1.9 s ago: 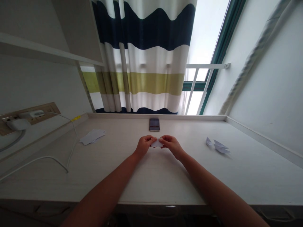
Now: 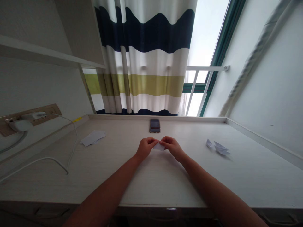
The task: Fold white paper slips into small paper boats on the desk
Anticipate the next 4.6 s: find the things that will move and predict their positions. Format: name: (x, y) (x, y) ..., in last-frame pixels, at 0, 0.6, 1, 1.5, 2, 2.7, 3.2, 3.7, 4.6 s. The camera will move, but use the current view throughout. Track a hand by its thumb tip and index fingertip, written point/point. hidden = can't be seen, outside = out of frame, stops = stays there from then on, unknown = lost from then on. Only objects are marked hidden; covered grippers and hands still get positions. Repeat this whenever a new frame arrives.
left hand: (159, 141)/(158, 144) (156, 138)/(157, 139) (157, 138)/(156, 138) (158, 142)/(157, 141) (162, 145)/(159, 142) (156, 139)/(160, 139) (156, 144)/(156, 140) (157, 142)/(156, 139) (155, 139)/(154, 142)

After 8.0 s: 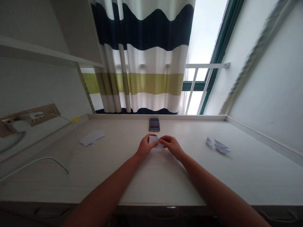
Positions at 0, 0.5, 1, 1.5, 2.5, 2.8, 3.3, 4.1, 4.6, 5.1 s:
small white folded paper slip: (156, 141) (160, 145) stops
left hand: (158, 143)/(156, 137) (160, 143)/(158, 140) (159, 142)/(157, 142) (161, 142)/(159, 139) (161, 144)/(157, 142) (162, 145)/(157, 143) (162, 145)/(157, 143) (162, 144)/(158, 143) (160, 142)/(157, 148) (160, 143)/(159, 147)

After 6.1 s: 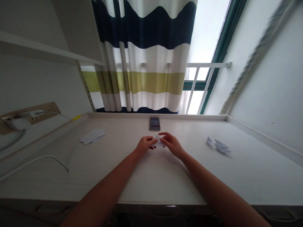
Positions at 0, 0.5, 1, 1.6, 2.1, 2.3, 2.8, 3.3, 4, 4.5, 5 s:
left hand: (159, 140)/(157, 143) (157, 137)/(156, 140) (157, 139)/(156, 142) (160, 140)/(159, 142) (158, 138)/(159, 141) (159, 138)/(159, 141) (158, 138)/(159, 140) (157, 138)/(159, 138) (155, 138)/(158, 137) stops

